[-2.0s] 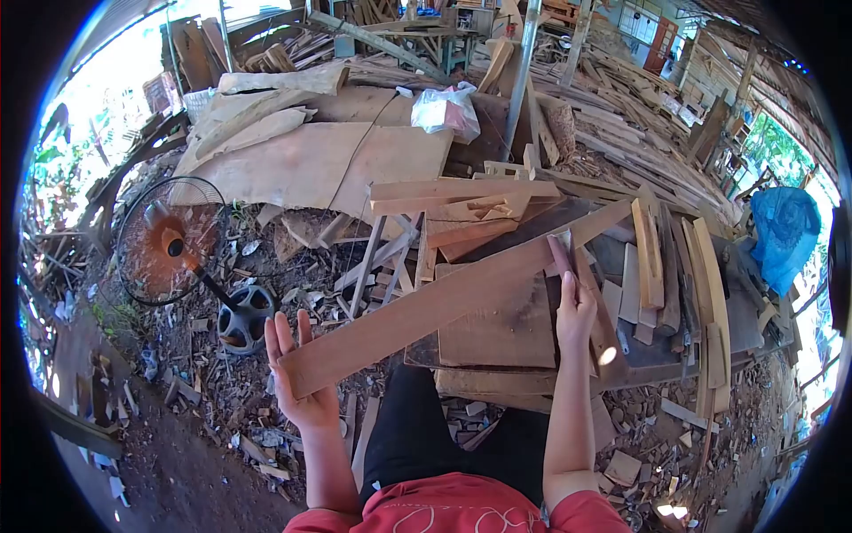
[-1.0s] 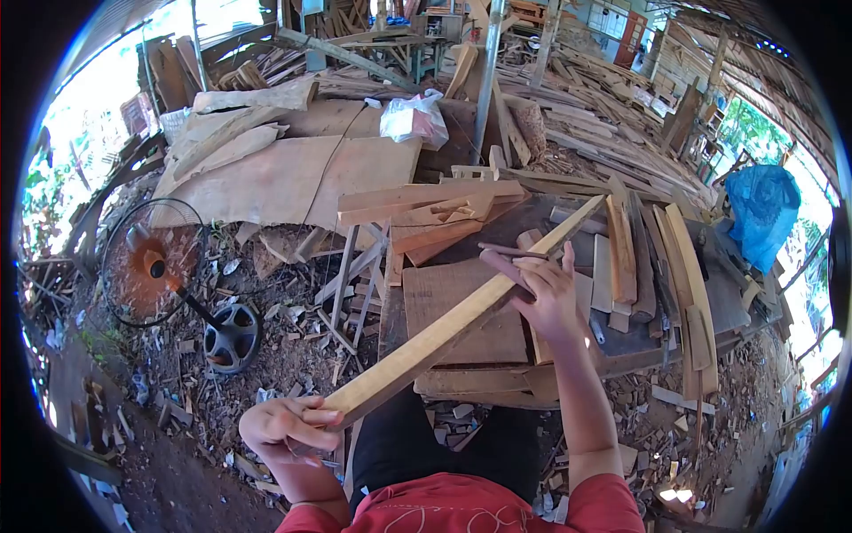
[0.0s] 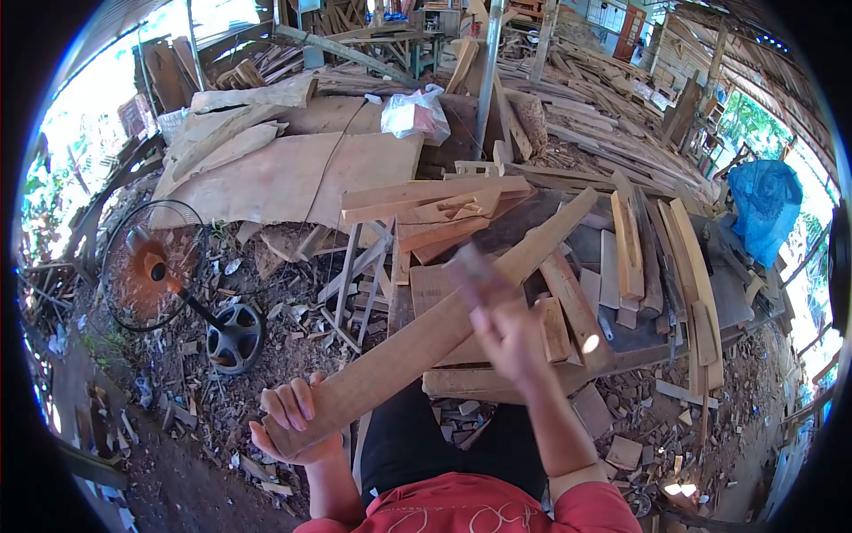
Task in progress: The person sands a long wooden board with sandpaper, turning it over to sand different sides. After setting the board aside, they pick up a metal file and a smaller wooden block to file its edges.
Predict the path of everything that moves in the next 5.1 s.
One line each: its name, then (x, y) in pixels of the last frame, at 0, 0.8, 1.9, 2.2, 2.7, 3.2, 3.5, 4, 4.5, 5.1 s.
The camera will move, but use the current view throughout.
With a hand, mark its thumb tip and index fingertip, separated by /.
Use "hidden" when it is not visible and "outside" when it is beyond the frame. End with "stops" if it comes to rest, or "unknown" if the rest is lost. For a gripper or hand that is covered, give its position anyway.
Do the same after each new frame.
tapered brown wooden board: (450, 320) (439, 332) (439, 321) (434, 330) (454, 328) (441, 322) (437, 321) (445, 323) (434, 330) (438, 325)
folded reddish sandpaper: (477, 276) (536, 252) (506, 256) (455, 280) (536, 254) (456, 285) (486, 263) (343, 383) (497, 254) (603, 252)
left hand: (246, 420)/(284, 426) (249, 430)/(287, 433) (246, 419)/(289, 426) (244, 424)/(290, 432) (254, 427)/(297, 435) (247, 411)/(288, 416) (247, 415)/(290, 421) (251, 422)/(297, 428) (263, 416)/(303, 423) (260, 418)/(301, 426)
right hand: (479, 321)/(486, 321) (527, 274)/(530, 283) (511, 281)/(512, 292) (456, 318)/(464, 320) (540, 276)/(538, 285) (463, 315)/(472, 323) (487, 286)/(495, 303) (347, 437)/(356, 420) (501, 276)/(505, 292) (606, 263)/(602, 275)

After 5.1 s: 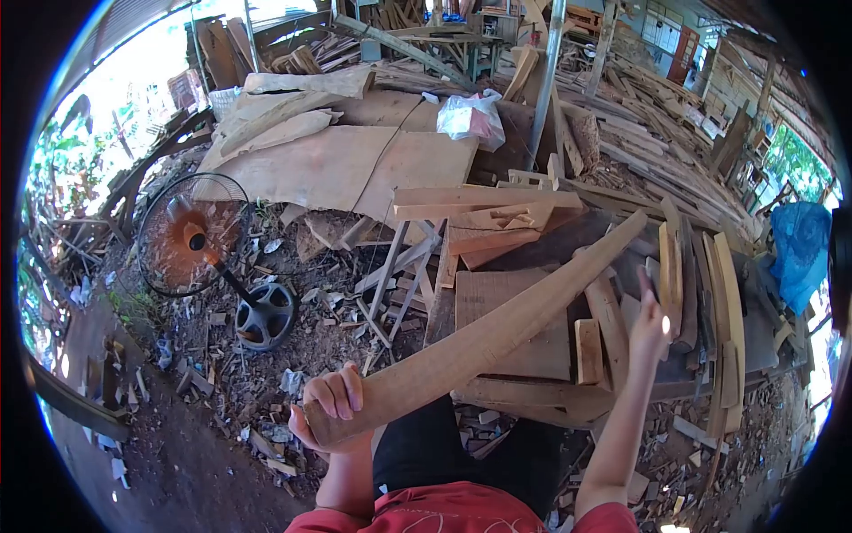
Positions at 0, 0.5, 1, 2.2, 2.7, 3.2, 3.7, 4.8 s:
tapered brown wooden board: (490, 336) (492, 335) (500, 337) (534, 285) (631, 268) (682, 287) (700, 283) (700, 283)
curved pale wooden beam: (733, 310) (733, 310) (733, 310) (733, 310) (733, 310) (733, 310) (735, 338) (735, 333)
folded reddish sandpaper: (648, 280) (569, 277) (457, 407) (614, 386) (662, 415) (749, 458) (739, 426) (736, 426)
left hand: (287, 403)/(328, 416) (289, 402)/(329, 417) (282, 409)/(329, 420) (368, 378)/(392, 352) (584, 324)/(586, 305) (676, 364)/(674, 356) (684, 384)/(677, 362) unknown
right hand: (650, 292)/(644, 304) (562, 309)/(570, 323) (483, 453)/(478, 431) (646, 411)/(625, 402) (677, 439)/(664, 428) (747, 460)/(749, 457) (738, 412)/(737, 417) (738, 413)/(735, 418)

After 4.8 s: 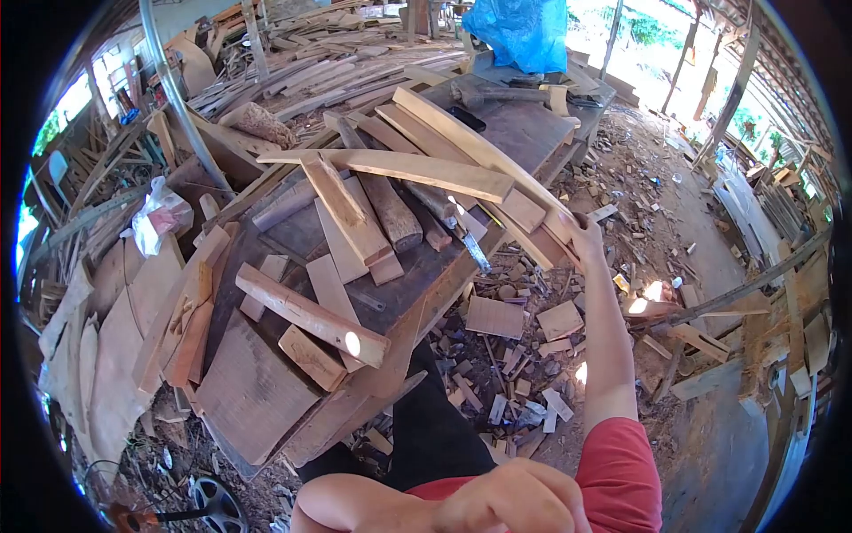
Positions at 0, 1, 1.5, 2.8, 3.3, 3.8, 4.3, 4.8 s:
curved pale wooden beam: (486, 152) (448, 79) (238, 425) (202, 526) (204, 528) (194, 523) (117, 444) (100, 287)
folded reddish sandpaper: (575, 223) (568, 198) (333, 353) (185, 432) (193, 435) (183, 423) (300, 341) (348, 318)
left hand: outside (174, 457)/(190, 438) (144, 488)/(136, 447) unknown
right hand: (561, 214)/(566, 216) (618, 168)/(599, 165) (324, 371)/(323, 358) (209, 457)/(193, 444) (225, 458)/(206, 448) (211, 460)/(189, 444) (315, 308)/(317, 323) (375, 274)/(380, 300)

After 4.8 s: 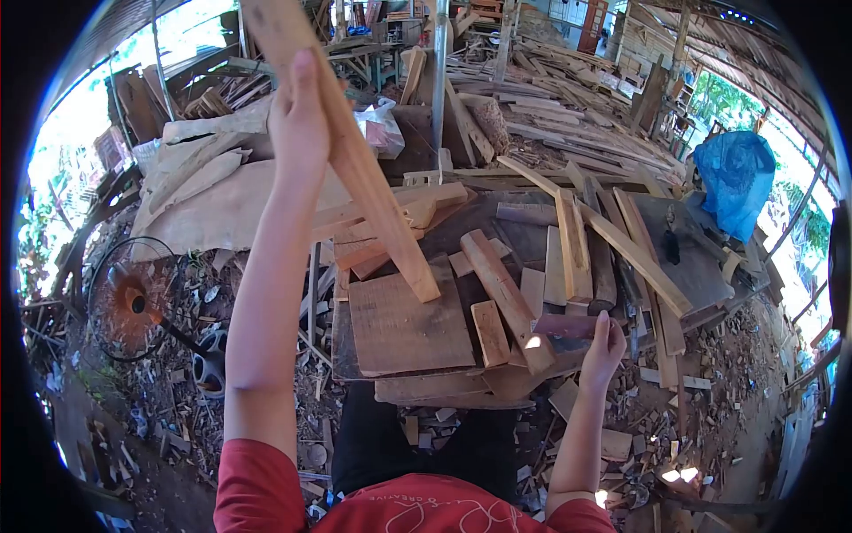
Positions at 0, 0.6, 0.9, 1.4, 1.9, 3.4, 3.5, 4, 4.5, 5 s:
curved pale wooden beam: (343, 140) (418, 108) (418, 120) (362, 123) (152, 278) (248, 394) (250, 393) (255, 382) (259, 369) (250, 360)
folded reddish sandpaper: (566, 326) (569, 319) (544, 298) (461, 276) (345, 269) (344, 323) (343, 327) (338, 324) (338, 324) (353, 315)
left hand: (302, 56)/(323, 77) (445, 54)/(397, 72) (428, 60)/(384, 62) (387, 72)/(355, 58) (181, 299)/(196, 248) (185, 445)/(190, 393) (186, 444)/(191, 393) (183, 427)/(192, 381) (190, 404)/(194, 368) (188, 404)/(185, 384)
right hand: (608, 312)/(594, 330) (598, 315)/(583, 322) (572, 304)/(556, 302) (465, 266)/(450, 273) (371, 301)/(364, 296) (367, 359)/(367, 348) (369, 368)/(358, 351) (360, 368)/(348, 349) (351, 367)/(350, 350) (360, 360)/(357, 341)

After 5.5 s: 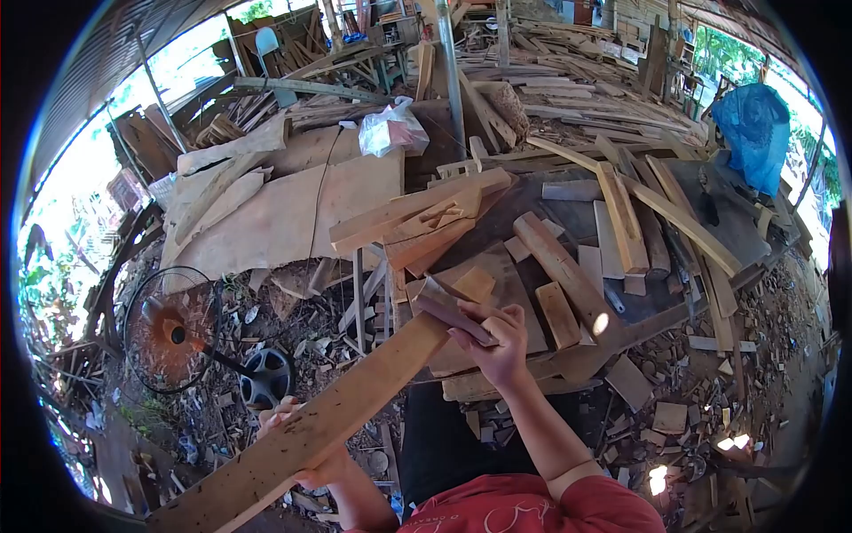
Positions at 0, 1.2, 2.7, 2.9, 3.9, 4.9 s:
curved pale wooden beam: (346, 405) (352, 416) (353, 418) (350, 421) (332, 387) (344, 365)
folded reddish sandpaper: (451, 312) (475, 276) (476, 276) (478, 275) (394, 299) (492, 267)
left hand: (296, 479)/(261, 416) (293, 481)/(279, 419) (288, 478)/(277, 417) (282, 476)/(251, 409) (269, 402)/(255, 393) (271, 395)/(259, 396)
right hand: (455, 330)/(478, 336) (482, 288)/(470, 275) (483, 285)/(468, 269) (483, 286)/(467, 270) (394, 345)/(383, 305) (502, 279)/(500, 279)

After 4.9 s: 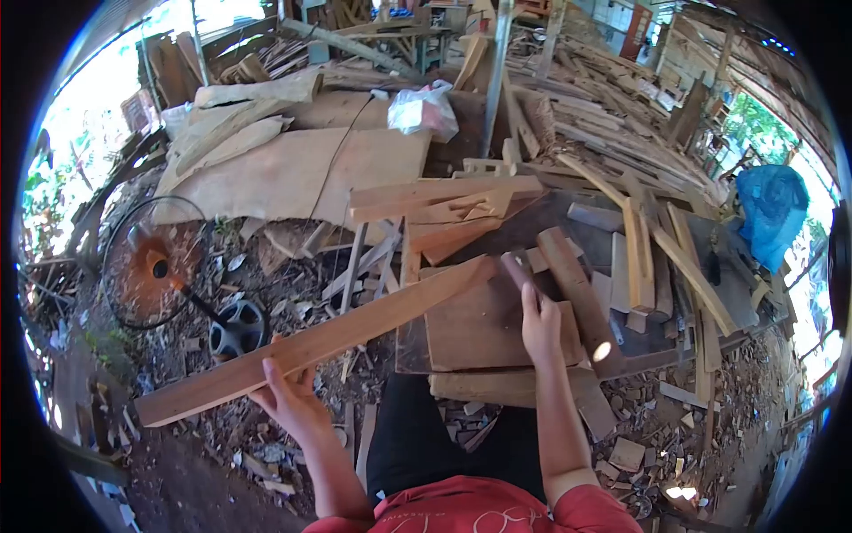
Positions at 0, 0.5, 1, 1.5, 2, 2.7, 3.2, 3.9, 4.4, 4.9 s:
curved pale wooden beam: (333, 337) (449, 333) (594, 363) (793, 285) (786, 287) (744, 267) (736, 268) (716, 262) stops
folded reddish sandpaper: (518, 273) (605, 325) (677, 396) (715, 397) (748, 365) (741, 349) (732, 349) (722, 348) (732, 348) (726, 309)
left hand: (264, 362)/(245, 358) (302, 336)/(317, 325) (510, 290)/(515, 286) (700, 339)/(694, 331) (471, 475)/(550, 442) unknown
right hand: (526, 287)/(521, 286) (581, 387)/(599, 328) (656, 439)/(675, 394) (739, 411)/(734, 405) (763, 365)/(763, 368) (732, 340)/(738, 341) (722, 344)/(730, 343) (737, 343)/(729, 348) (743, 345)/(740, 350) (736, 311)/(736, 311)

